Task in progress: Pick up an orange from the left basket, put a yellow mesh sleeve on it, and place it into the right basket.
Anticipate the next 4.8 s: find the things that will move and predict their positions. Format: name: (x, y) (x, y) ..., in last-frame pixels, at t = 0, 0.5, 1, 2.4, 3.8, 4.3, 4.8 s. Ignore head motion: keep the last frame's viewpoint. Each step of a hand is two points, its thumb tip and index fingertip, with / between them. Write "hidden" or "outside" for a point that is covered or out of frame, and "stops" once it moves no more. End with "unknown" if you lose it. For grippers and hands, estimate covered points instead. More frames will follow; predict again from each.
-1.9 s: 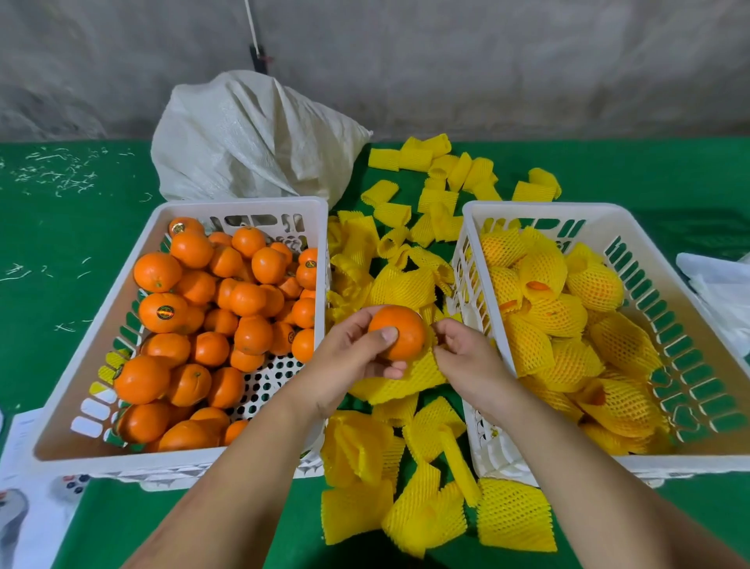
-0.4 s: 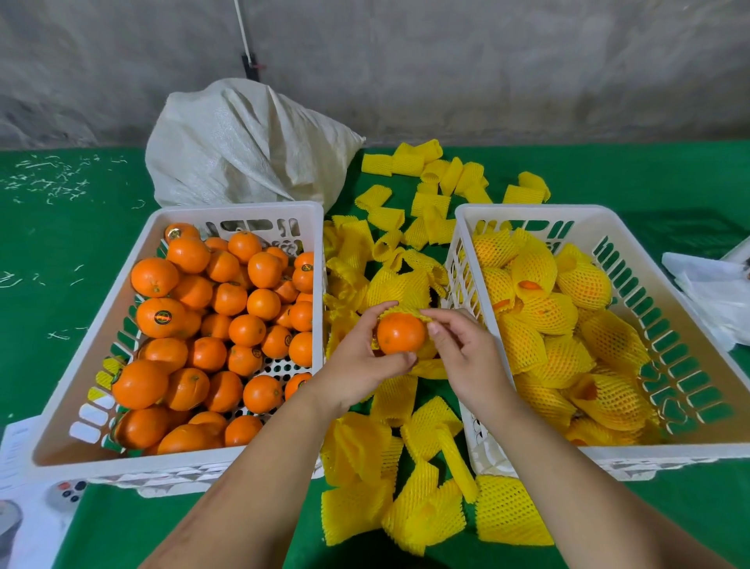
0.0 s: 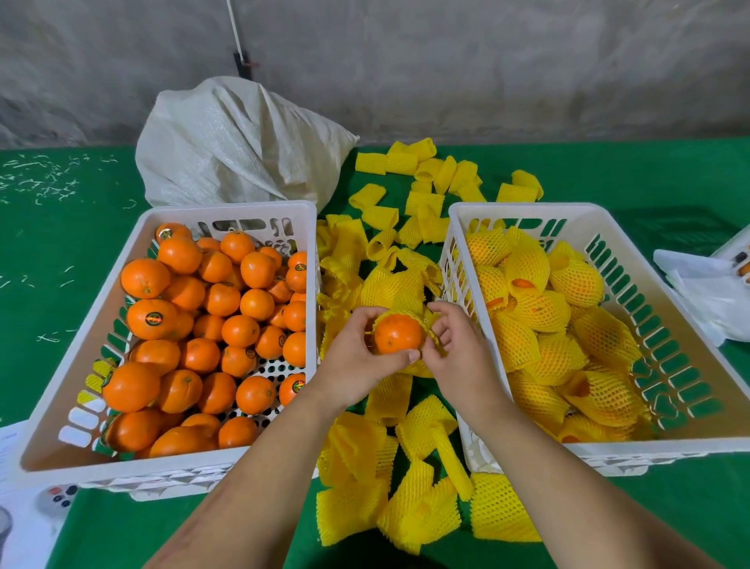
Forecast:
orange: (398, 334) (377, 331) (385, 325) (421, 309) (429, 322) (542, 318) (564, 305)
yellow mesh sleeve: (404, 317) (388, 321) (393, 314) (420, 304) (431, 318) (541, 314) (569, 303)
orange with sticker: (293, 388) (293, 388) (293, 388) (293, 388) (293, 388) (280, 352) (270, 324)
left hand: (418, 350)/(391, 310) (396, 336)/(362, 307) (403, 331)/(373, 298) (413, 341)/(403, 320) (422, 354)/(407, 307) unknown
right hand: (423, 340)/(427, 310) (408, 351)/(410, 345) (414, 348)/(415, 340) (421, 321)/(421, 300) (414, 326)/(426, 296) (564, 292)/(539, 305) (590, 304)/(570, 322)

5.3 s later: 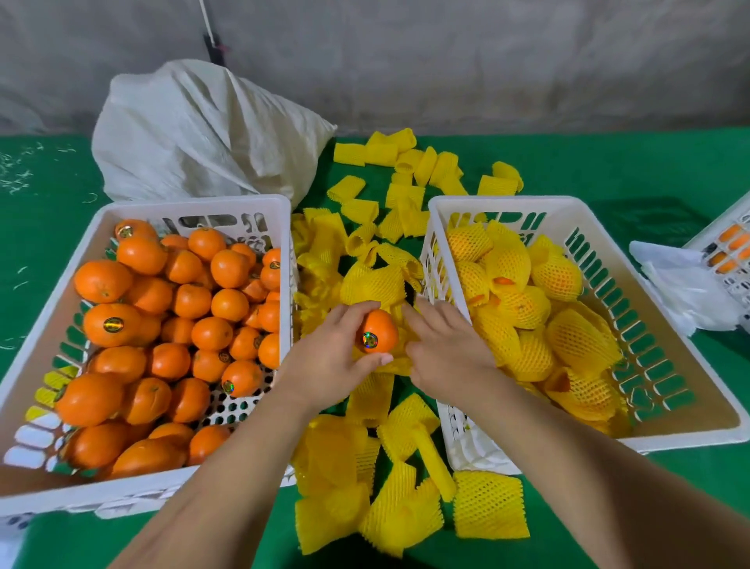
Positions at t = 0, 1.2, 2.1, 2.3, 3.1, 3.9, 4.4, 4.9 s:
orange with sticker: (376, 332) (360, 330) (381, 354) (377, 352) (359, 328) (356, 325) (365, 325) (360, 309)
yellow mesh sleeve: hidden (387, 305) (386, 317) (386, 319) (377, 312) (368, 294) (368, 296) (362, 295)
left hand: (391, 354)/(373, 297) (382, 342)/(368, 292) (389, 348)/(401, 321) (394, 347)/(389, 319) (375, 328)/(366, 301) (365, 307)/(355, 310) (362, 321)/(362, 304) (362, 319)/(364, 307)
right hand: (409, 364)/(410, 344) (403, 324)/(391, 301) (393, 326)/(394, 322) (391, 332)/(388, 327) (401, 320)/(387, 309) (385, 315)/(382, 305) (385, 340)/(390, 312) (388, 336)/(383, 312)

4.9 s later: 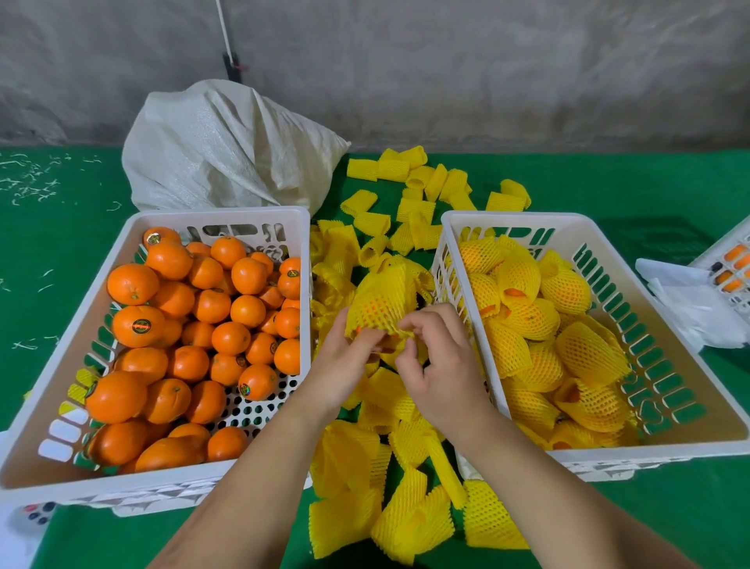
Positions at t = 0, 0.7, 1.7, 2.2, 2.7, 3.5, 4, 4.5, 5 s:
orange with sticker: (381, 314) (377, 319) (395, 319) (519, 331) hidden hidden hidden hidden hidden
yellow mesh sleeve: (382, 302) (379, 309) (395, 319) (519, 331) hidden hidden hidden hidden hidden
orange: (288, 357) (288, 357) (288, 357) (288, 357) (326, 356) (390, 355) (387, 332) (363, 328) (394, 338)
left hand: (382, 324)/(382, 314) (379, 341)/(371, 302) (402, 369)/(376, 300) (283, 303)/(272, 288) (301, 374)/(288, 340) (410, 377)/(386, 317) (390, 316)/(390, 321) (364, 312)/(353, 315) (391, 327)/(394, 324)
right hand: (407, 340)/(403, 318) (405, 341)/(394, 322) (373, 322)/(412, 284) (506, 339)/(539, 306) (440, 369)/(456, 306) (402, 386)/(409, 374) (402, 353)/(404, 340) (381, 375)/(382, 369) (403, 319)/(410, 319)

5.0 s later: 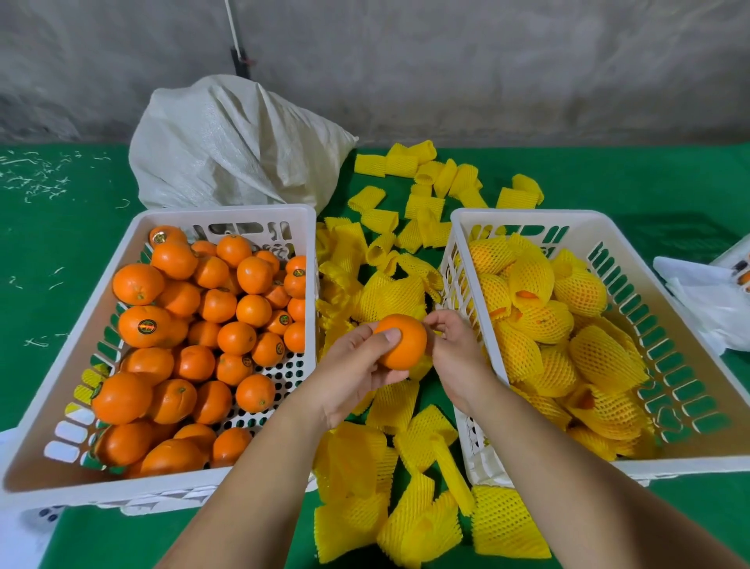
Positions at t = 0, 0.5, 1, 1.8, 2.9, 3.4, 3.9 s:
orange: (401, 341) (398, 343) (373, 345) (392, 346) (392, 343) (381, 330) (387, 332)
yellow mesh sleeve: hidden hidden (409, 367) (401, 312) (399, 317) (391, 317) (389, 317)
left hand: (398, 332)/(401, 327) (402, 331)/(394, 328) (387, 336)/(362, 318) (383, 324)/(386, 331) (401, 336)/(381, 318) (402, 341)/(380, 312) (397, 323)/(384, 313)
right hand: (411, 321)/(418, 321) (410, 335)/(415, 325) (406, 400)/(410, 379) (416, 343)/(405, 303) (417, 332)/(416, 320) (408, 327)/(403, 304) (418, 317)/(412, 309)

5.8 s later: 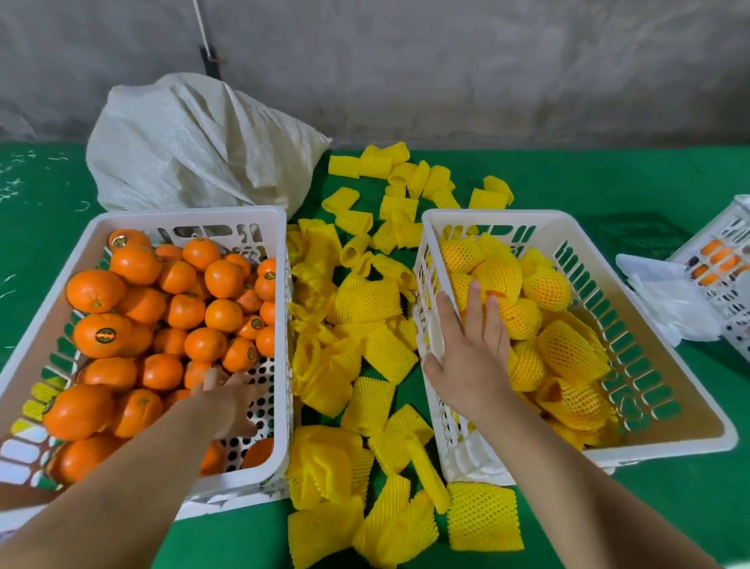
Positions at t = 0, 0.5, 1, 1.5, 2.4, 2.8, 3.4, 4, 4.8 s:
orange: hidden (241, 357) (365, 353) (367, 359) (356, 351) (330, 334) (334, 326) (340, 332) (329, 317)
yellow mesh sleeve: (398, 438) (398, 438) (391, 446) (391, 337) (369, 327) (346, 313) (345, 307) (342, 302) (328, 318)
left hand: (257, 420)/(259, 381) (253, 365)/(224, 338) (379, 376)/(357, 325) (381, 371)/(364, 340) (350, 360)/(362, 326) (351, 336)/(323, 287) (354, 334)/(329, 295) (358, 335)/(322, 303) (323, 336)/(318, 302)
right hand: (421, 356)/(442, 296) (403, 437)/(402, 424) (426, 440)/(407, 423) (395, 330)/(407, 299) (377, 330)/(378, 311) (361, 334)/(353, 315) (374, 317)/(367, 305) (386, 326)/(381, 317) (357, 365)/(357, 344)

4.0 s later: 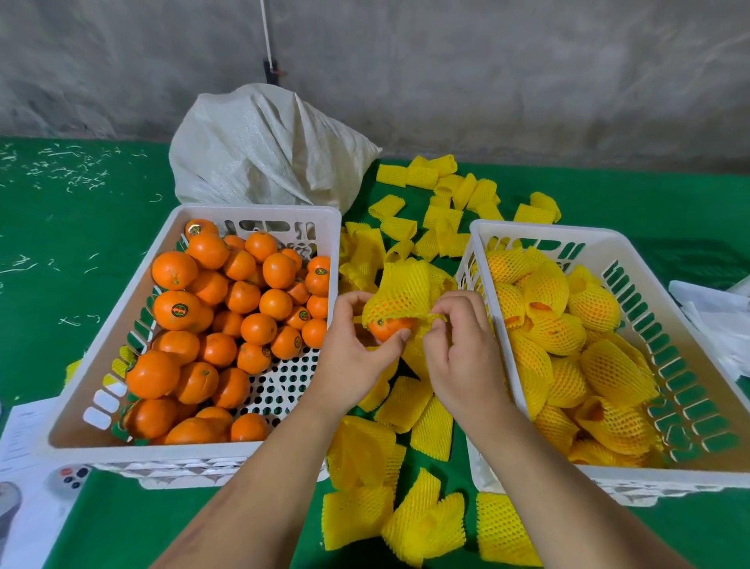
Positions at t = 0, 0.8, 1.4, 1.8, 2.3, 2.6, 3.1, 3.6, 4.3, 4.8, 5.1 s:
orange: (391, 324) (382, 310) (384, 315) (421, 347) hidden hidden hidden hidden hidden hidden hidden
yellow mesh sleeve: (398, 296) (383, 309) (384, 316) (421, 347) (522, 366) (579, 376) hidden hidden hidden hidden hidden
orange: hidden hidden hidden hidden hidden hidden hidden hidden (394, 326) (385, 330) (376, 331)
yellow mesh sleeve: (403, 404) (403, 404) (403, 404) (403, 404) (403, 404) (403, 404) (384, 395) (366, 387) (410, 345) (414, 325) (411, 324)
left hand: (410, 328)/(377, 296) (377, 326)/(373, 295) (404, 348)/(371, 294) (429, 379)/(419, 309) (328, 297)/(322, 281) unknown
right hand: (438, 321)/(432, 314) (407, 355)/(409, 336) (411, 341)/(429, 305) (408, 318)/(417, 302) (486, 314)/(547, 280) (443, 367)/(442, 309) (365, 395)/(358, 388) (368, 382)/(365, 363) (422, 337)/(432, 329) (415, 328)/(419, 308) (417, 316)/(428, 308)

